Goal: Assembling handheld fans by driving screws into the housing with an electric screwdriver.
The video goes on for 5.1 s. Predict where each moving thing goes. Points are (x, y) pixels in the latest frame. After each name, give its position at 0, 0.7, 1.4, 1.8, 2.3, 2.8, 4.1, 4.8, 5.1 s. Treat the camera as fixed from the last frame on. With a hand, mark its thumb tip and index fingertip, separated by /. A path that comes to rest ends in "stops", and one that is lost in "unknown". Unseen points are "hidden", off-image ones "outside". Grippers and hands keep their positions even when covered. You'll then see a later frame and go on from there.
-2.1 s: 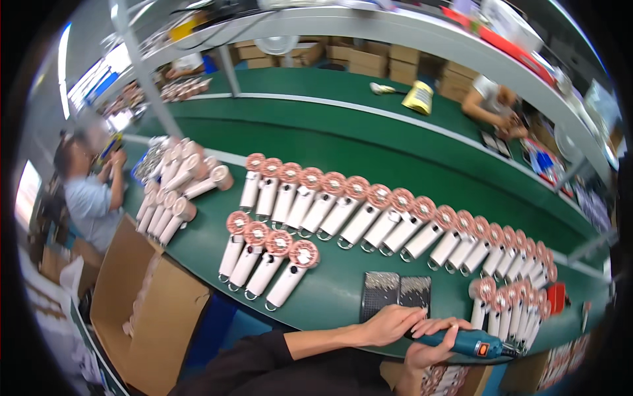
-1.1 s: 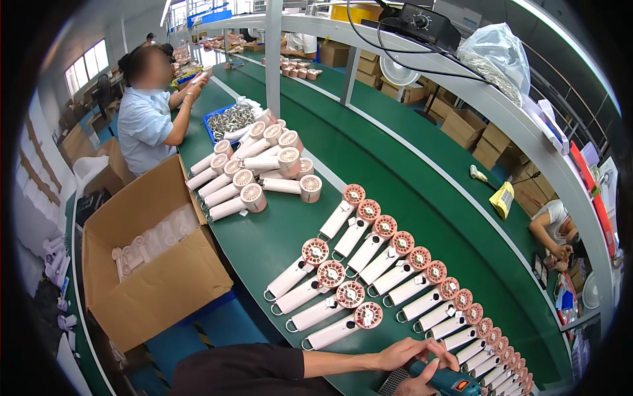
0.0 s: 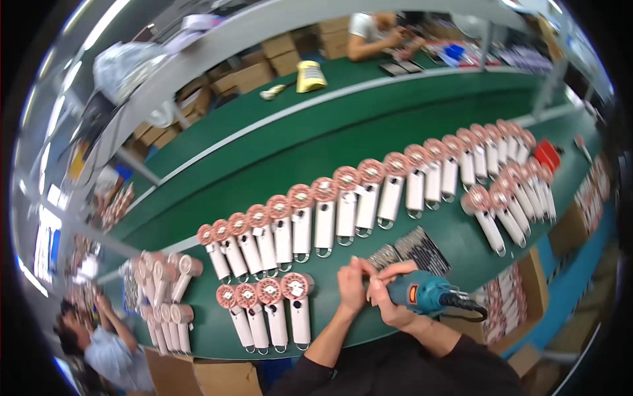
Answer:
teal electric screwdriver: (420, 294) (513, 275) (508, 266) (506, 262) (502, 260) (499, 255) (505, 248) (521, 253) (483, 259)
left hand: (351, 257)/(373, 274) (522, 316)/(586, 98) unknown
right hand: (373, 279)/(385, 270) (488, 251)/(494, 252) (483, 249)/(489, 250) (477, 248)/(483, 245) (474, 247)/(484, 245) (476, 246)/(482, 241) (478, 245)/(483, 243) (510, 240)/(511, 231) (471, 246)/(471, 237)

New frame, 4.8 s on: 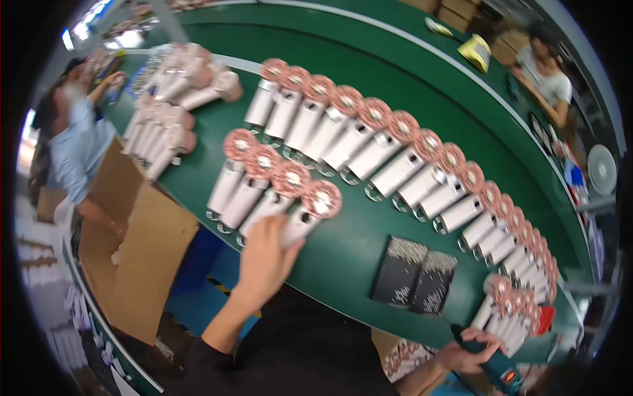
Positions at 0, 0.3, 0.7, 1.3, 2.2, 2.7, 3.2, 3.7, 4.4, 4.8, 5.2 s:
teal electric screwdriver: (492, 360) (487, 344) (476, 326) (470, 332) (408, 353) (416, 360) (419, 353) (421, 345) (445, 356) (442, 354) (449, 358)
white and pink handheld fan: (305, 218) (311, 229) (337, 251) (346, 251) (358, 249) (353, 252) (343, 277) (341, 277) (323, 249) (305, 221) (296, 219)
left hand: (298, 244)/(284, 218) (310, 255)/(296, 231) (339, 282)/(319, 260) (338, 273)/(339, 261) (354, 256)/(377, 266) (353, 274)/(350, 263) (330, 297)/(324, 272) (312, 300)/(345, 280) (306, 266)/(313, 250) (301, 245)/(292, 216) (174, 169)/(164, 152)
right hand: (497, 344)/(502, 338) (491, 325)/(495, 317) (463, 303)/(474, 299) (467, 308)/(476, 305) (397, 354)/(418, 332) (430, 382)/(441, 353) (432, 376)/(444, 348) (429, 366)/(443, 338) (456, 366)/(464, 341) (464, 353)/(465, 337) (461, 356)/(464, 337)

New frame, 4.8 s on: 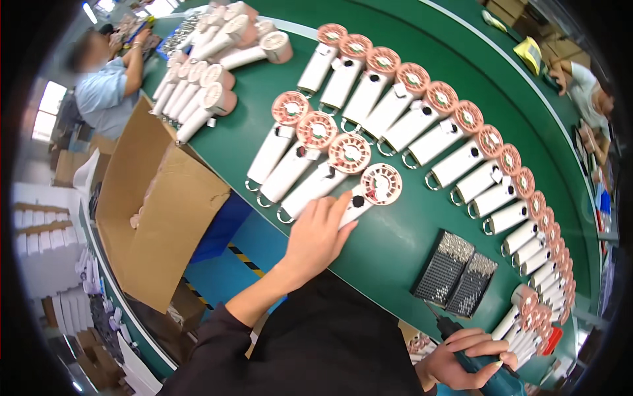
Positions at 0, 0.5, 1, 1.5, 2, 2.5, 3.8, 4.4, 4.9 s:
teal electric screwdriver: (480, 362) (486, 368) (487, 375) (483, 372) (468, 356) (460, 352) (492, 345) (494, 351) (466, 341)
white and pink handheld fan: (206, 111) (206, 111) (212, 105) (400, 245) (415, 246) (414, 246) (387, 259) (392, 269) (393, 273)
left hand: (351, 225)/(347, 193) (215, 127)/(205, 108) (214, 134)/(201, 127) (399, 273)/(398, 255) (410, 277)/(410, 246) (410, 279)/(411, 247) (356, 274)/(373, 250) (359, 286)/(396, 271) (359, 290)/(400, 276)
right hand: (500, 364)/(503, 348) (497, 366)/(503, 348) (495, 377)/(507, 359) (492, 381)/(507, 360) (462, 354)/(479, 337) (450, 349)/(470, 333) (493, 325)/(501, 319) (501, 350)/(511, 335) (465, 344)/(483, 320)

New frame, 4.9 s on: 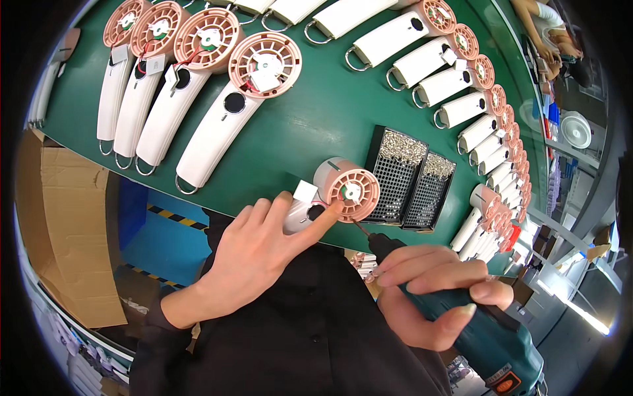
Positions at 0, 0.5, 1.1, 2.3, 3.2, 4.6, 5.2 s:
teal electric screwdriver: (465, 322) (448, 319) (473, 286) (452, 303) (429, 301) (488, 285) (483, 281)
white and pink handheld fan: (321, 203) (323, 202) (318, 198) (317, 202) (316, 209) (307, 203) (307, 204)
left hand: (282, 233)/(332, 204) (286, 235)/(330, 200) (281, 223)/(330, 193) (288, 232)/(325, 192) (289, 238)/(326, 212) (280, 230)/(316, 203) (284, 229)/(316, 202)
right hand: (464, 326)/(483, 286) (406, 293)/(434, 271) (474, 270)/(477, 256) (472, 332)/(499, 281) (386, 274)/(443, 239) (492, 267)/(492, 258) (481, 258)/(482, 250)

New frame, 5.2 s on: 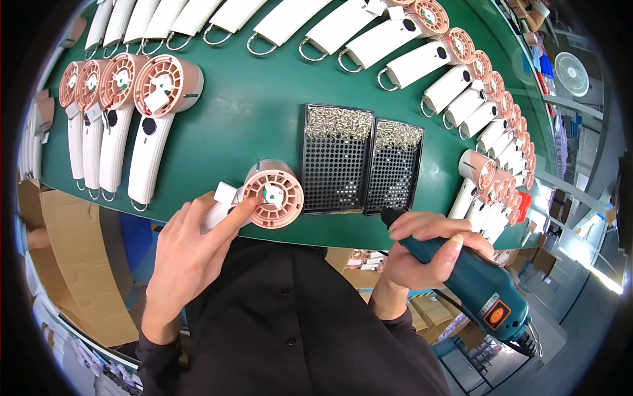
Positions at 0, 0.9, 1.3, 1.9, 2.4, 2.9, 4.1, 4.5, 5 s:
teal electric screwdriver: (467, 275) (371, 339) (411, 303) (469, 370) (430, 323) (454, 263) (465, 247) (464, 232) (470, 200)
white and pink handheld fan: (247, 204) (250, 206) (252, 206) (238, 205) (229, 168) (206, 162) (199, 121) stops
left hand: (231, 232)/(251, 201) (226, 238)/(262, 203) (241, 238)/(229, 192) (237, 231)/(223, 197) (219, 191)/(201, 157) (221, 181)/(191, 151) (209, 195)/(211, 198) (241, 213)/(238, 210) (261, 206)/(257, 202)
right hand: (460, 245)/(464, 234) (369, 336)/(399, 278) (350, 268)/(392, 223) (479, 354)/(491, 325) (423, 267)/(442, 272) (450, 232)/(460, 226) (459, 211)/(464, 211) (465, 200)/(465, 198) (466, 170)/(465, 165)

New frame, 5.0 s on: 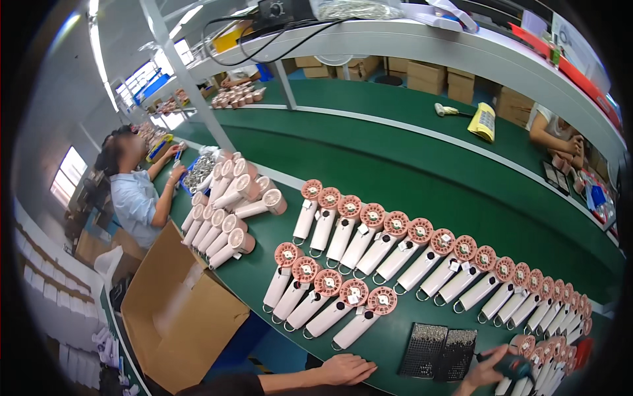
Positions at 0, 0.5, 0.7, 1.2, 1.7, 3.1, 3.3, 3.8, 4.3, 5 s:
teal electric screwdriver: (509, 365) (515, 373) (512, 382) (510, 382) (499, 379) (507, 375) (503, 370) (505, 374) (509, 371) (510, 372)
left hand: (372, 369)/(371, 366) (371, 370)/(370, 367) (371, 372)/(369, 369) (364, 376)/(349, 376) (362, 376)/(347, 375) (364, 376)/(352, 376) stops
right hand: (506, 347)/(509, 343) (513, 354)/(515, 352) (515, 363)/(504, 364) (512, 363)/(509, 364) (502, 356)/(507, 357) (506, 355)/(512, 354) (505, 352)/(511, 352) (506, 355)/(511, 354) (509, 352)/(512, 351) (510, 352)/(506, 353)

